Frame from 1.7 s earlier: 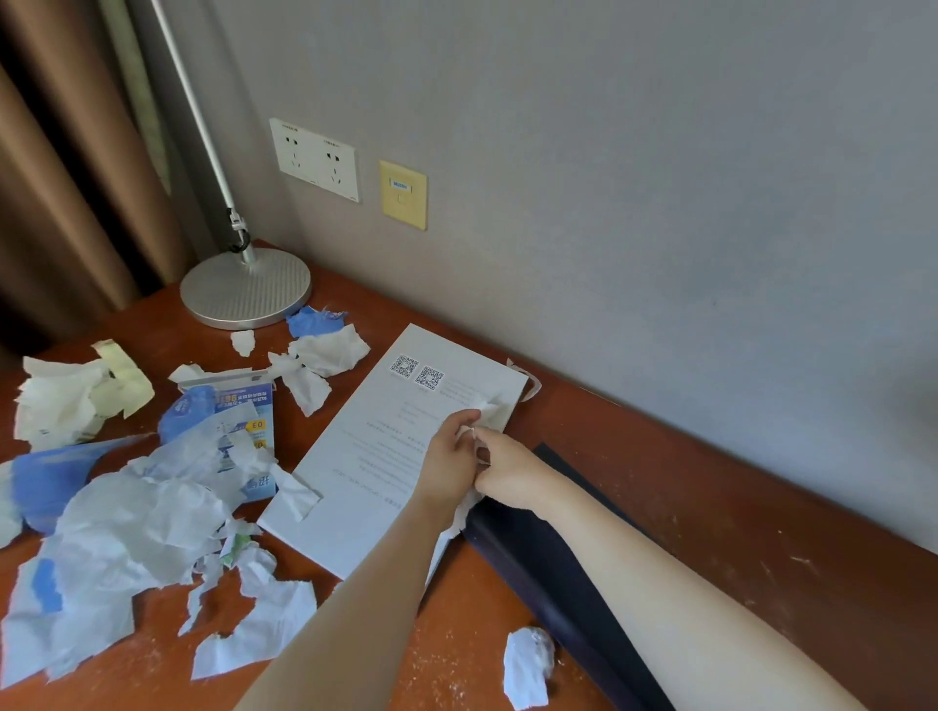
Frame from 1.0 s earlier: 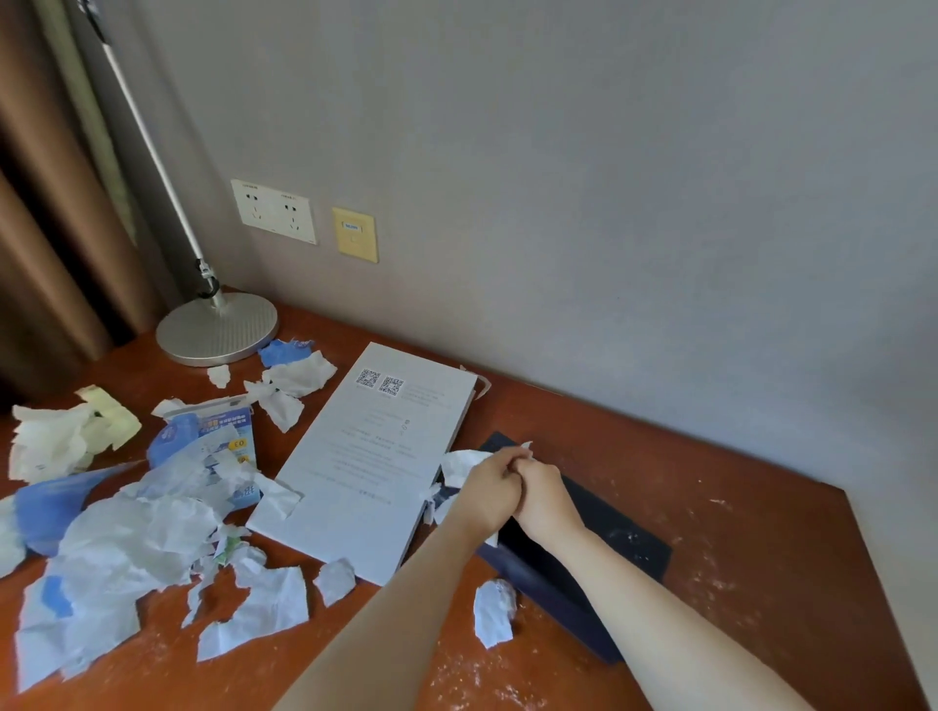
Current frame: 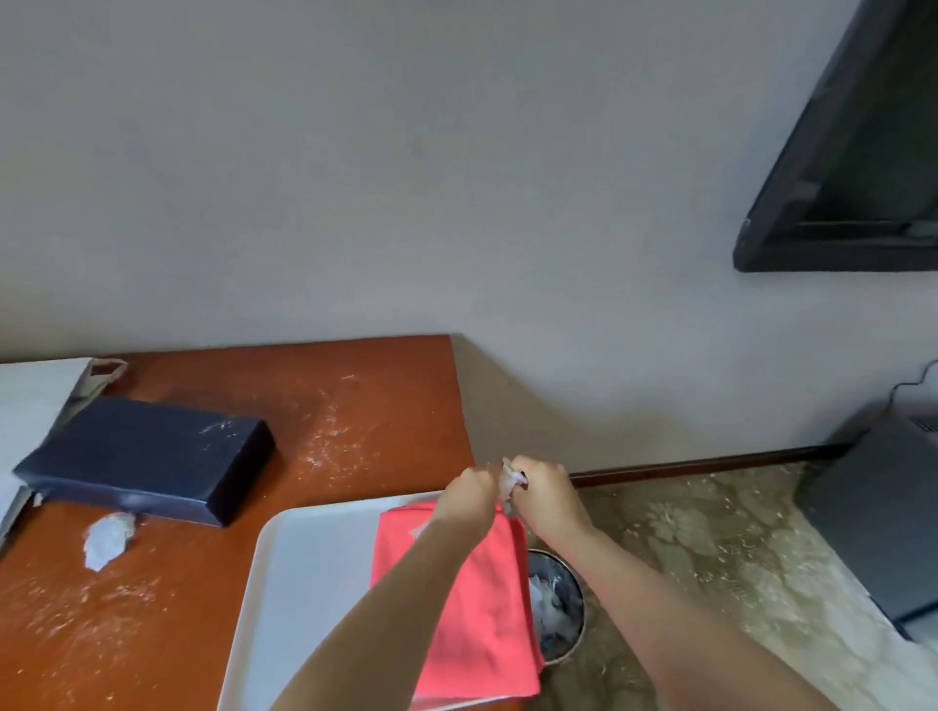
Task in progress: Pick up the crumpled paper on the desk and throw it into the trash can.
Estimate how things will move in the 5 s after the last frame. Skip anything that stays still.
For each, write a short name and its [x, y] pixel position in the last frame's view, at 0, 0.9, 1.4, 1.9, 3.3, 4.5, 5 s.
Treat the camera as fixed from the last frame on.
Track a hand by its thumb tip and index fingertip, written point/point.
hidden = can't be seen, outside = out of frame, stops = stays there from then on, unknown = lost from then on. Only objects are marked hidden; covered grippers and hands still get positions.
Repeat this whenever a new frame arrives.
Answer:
handful of crumpled white paper: [510, 482] [580, 478] [550, 596] [517, 605] hidden hidden hidden
small crumpled white paper ball: [108, 540] [108, 540] [108, 540] [108, 540] [108, 540] [92, 559] hidden
left hand: [488, 487]/[510, 475] [566, 486]/[566, 461] [552, 594]/[543, 579] [524, 620]/[514, 601] [266, 554]/[235, 497] outside outside
right hand: [522, 487]/[515, 494] [590, 478]/[586, 484] [558, 593]/[547, 591] [521, 608]/[518, 605] [367, 473]/[328, 439] [94, 538]/[74, 523] outside

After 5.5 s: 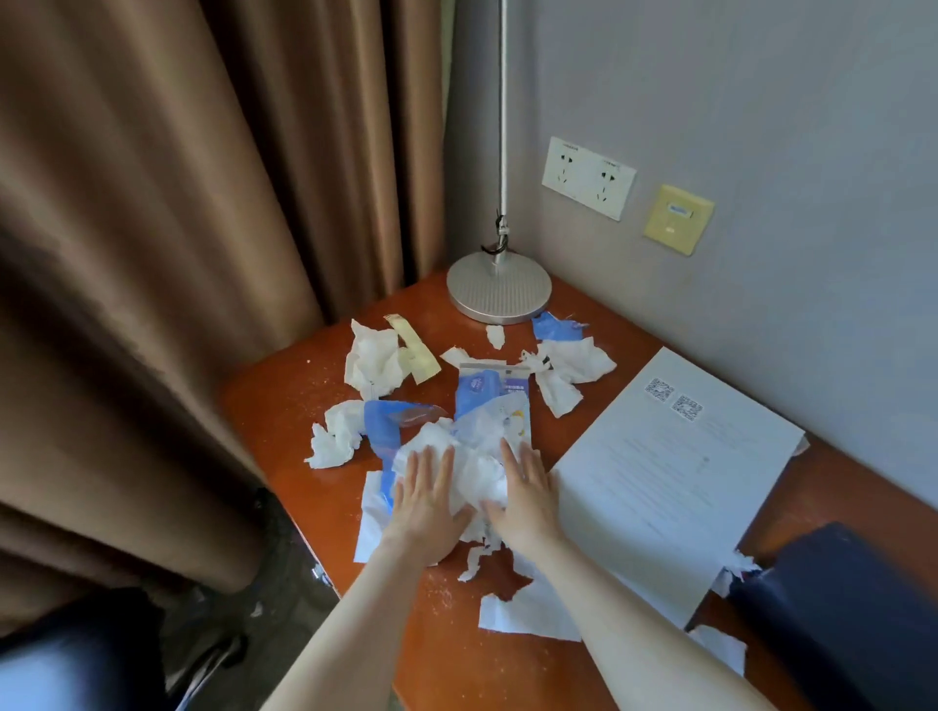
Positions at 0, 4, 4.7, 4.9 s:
large bunch of crumpled white tissue: [462, 466] outside outside outside
left hand: [468, 500]/[445, 440] outside outside outside
right hand: [483, 492]/[504, 433] outside outside outside

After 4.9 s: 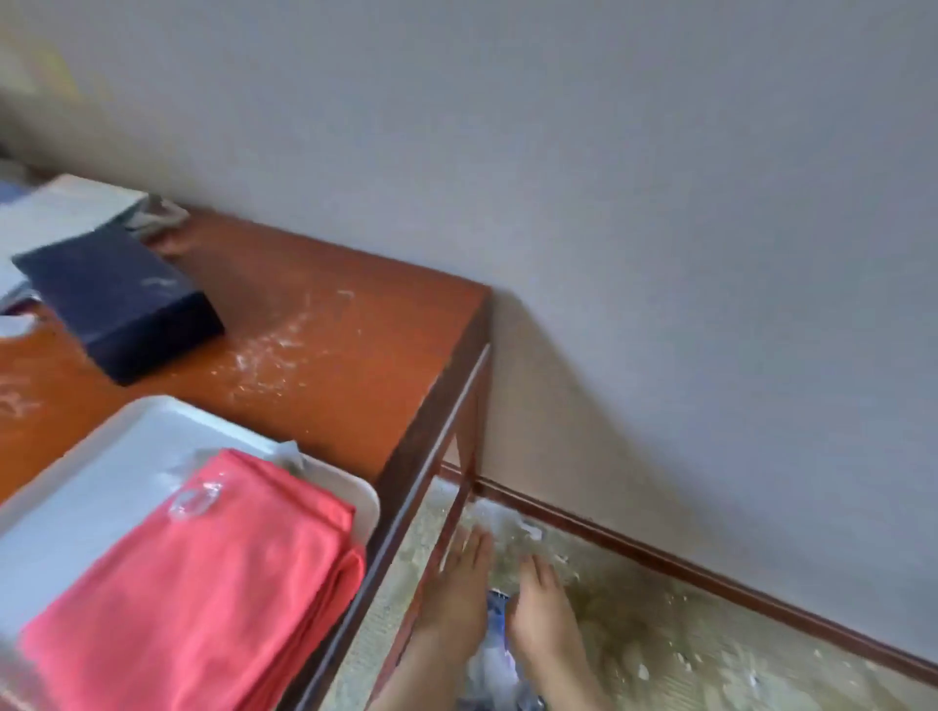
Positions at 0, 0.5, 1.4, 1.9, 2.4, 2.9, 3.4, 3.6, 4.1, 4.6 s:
torn white paper piece: hidden outside outside outside outside outside outside outside outside [34, 330]
small flat white paper scrap: [15, 325] [15, 325] [15, 325] [15, 325] [15, 325] [15, 325] [10, 330] outside outside [53, 338]
clear plastic scrap: [195, 500] [195, 500] [176, 493] [161, 477] [47, 413] outside hidden hidden hidden hidden
small grayish paper scrap: [286, 456] [286, 456] [262, 440] [174, 472] [75, 412] outside hidden hidden hidden hidden
left hand: [474, 577]/[481, 515] [272, 456]/[306, 384] [156, 484]/[171, 482] [110, 455]/[148, 450] [23, 399]/[39, 410] outside outside outside outside/[1, 331] [17, 335]/[41, 344]
right hand: [523, 585]/[525, 527] [331, 449]/[334, 420] [265, 437]/[246, 426] [143, 481]/[157, 439] [64, 403]/[40, 430] outside outside/[21, 323] outside outside [61, 331]/[72, 316]

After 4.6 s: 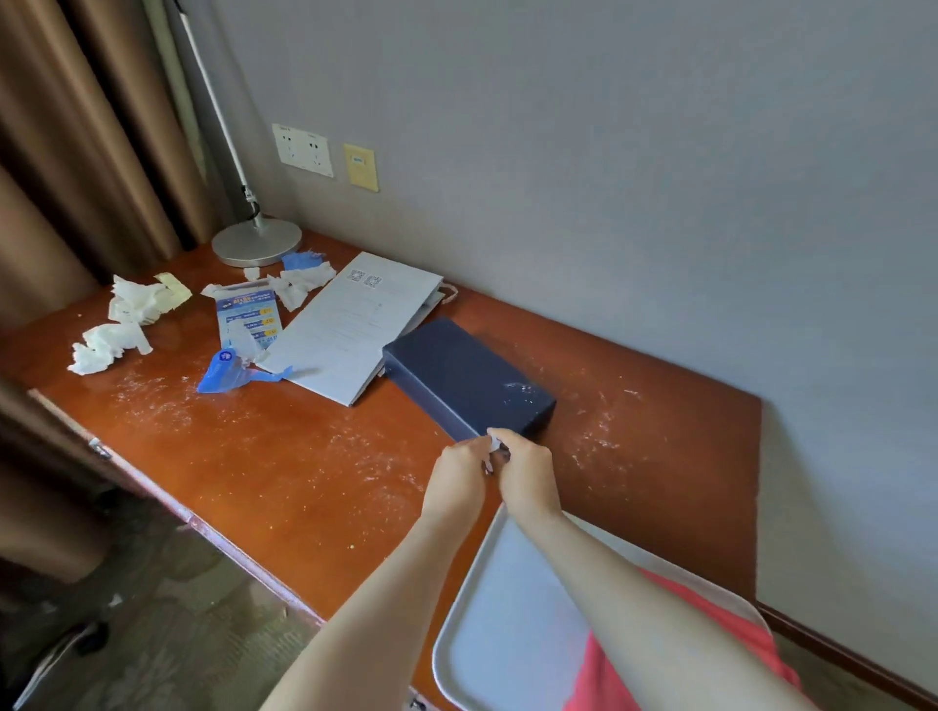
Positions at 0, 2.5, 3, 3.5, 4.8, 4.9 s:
small translucent white scrap: hidden hidden hidden [710, 651] [553, 572] [532, 551]
left hand: [484, 451]/[496, 458] outside outside/[756, 676] [937, 631]/[929, 568] [303, 577]/[315, 512] [308, 550]/[319, 490]
right hand: [501, 446]/[491, 427] outside outside/[800, 697] outside [560, 597]/[550, 544] [558, 594]/[544, 549]

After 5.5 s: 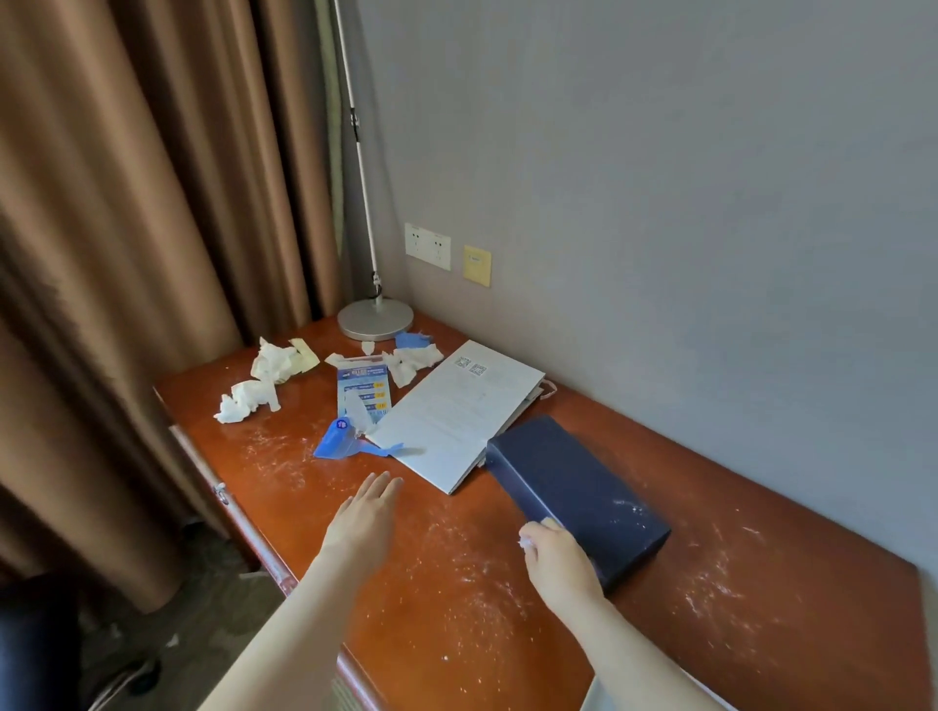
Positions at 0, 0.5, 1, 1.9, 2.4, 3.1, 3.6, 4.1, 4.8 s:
torn blue plastic wrapper: [343, 441] [349, 440] [366, 450] [374, 430] [389, 430] stops
ragged white tissue scrap: [485, 453] [485, 453] [485, 453] [487, 449] [484, 463] [480, 455] [467, 466] [478, 457] [461, 481]
left hand: [384, 508]/[400, 460] [327, 449]/[341, 410] [342, 453]/[368, 428] [395, 388]/[403, 394] [406, 400]/[415, 408] [408, 400]/[417, 407] [402, 395]/[409, 403] stops
right hand: [529, 532]/[519, 522] [397, 447]/[394, 447] [377, 430]/[372, 430] [491, 441]/[495, 431] [487, 460]/[485, 461] [484, 453]/[484, 453] [464, 473]/[464, 474] [493, 446]/[489, 446] [456, 475]/[482, 454]

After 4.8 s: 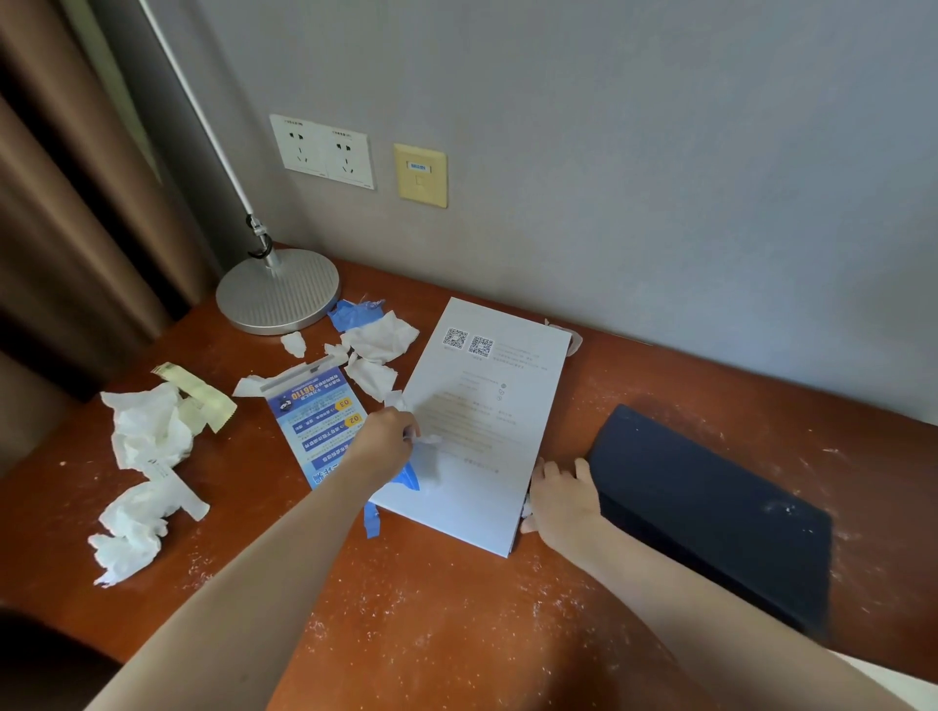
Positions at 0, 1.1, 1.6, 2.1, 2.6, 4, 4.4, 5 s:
torn blue plastic wrapper: [399, 478] [403, 476] [398, 478] [344, 461] [345, 456] [542, 449] [793, 604] outside
ragged white tissue scrap: [529, 516] [537, 475] [559, 475] [393, 381] hidden hidden hidden hidden
crumpled white tissue: [375, 349] [375, 349] [375, 349] [375, 349] [379, 344] [570, 440] [813, 577] outside
left hand: [401, 429]/[410, 430] [402, 430]/[413, 432] [396, 431]/[409, 431] [333, 404]/[347, 401] [327, 402]/[334, 395] [536, 450]/[558, 425] [765, 577]/[783, 604] outside
right hand: [520, 510]/[535, 465] [543, 470]/[544, 472] [557, 455]/[549, 453] [393, 358]/[385, 360] [362, 398]/[368, 338] [559, 433]/[557, 458] [816, 589]/[846, 652] outside

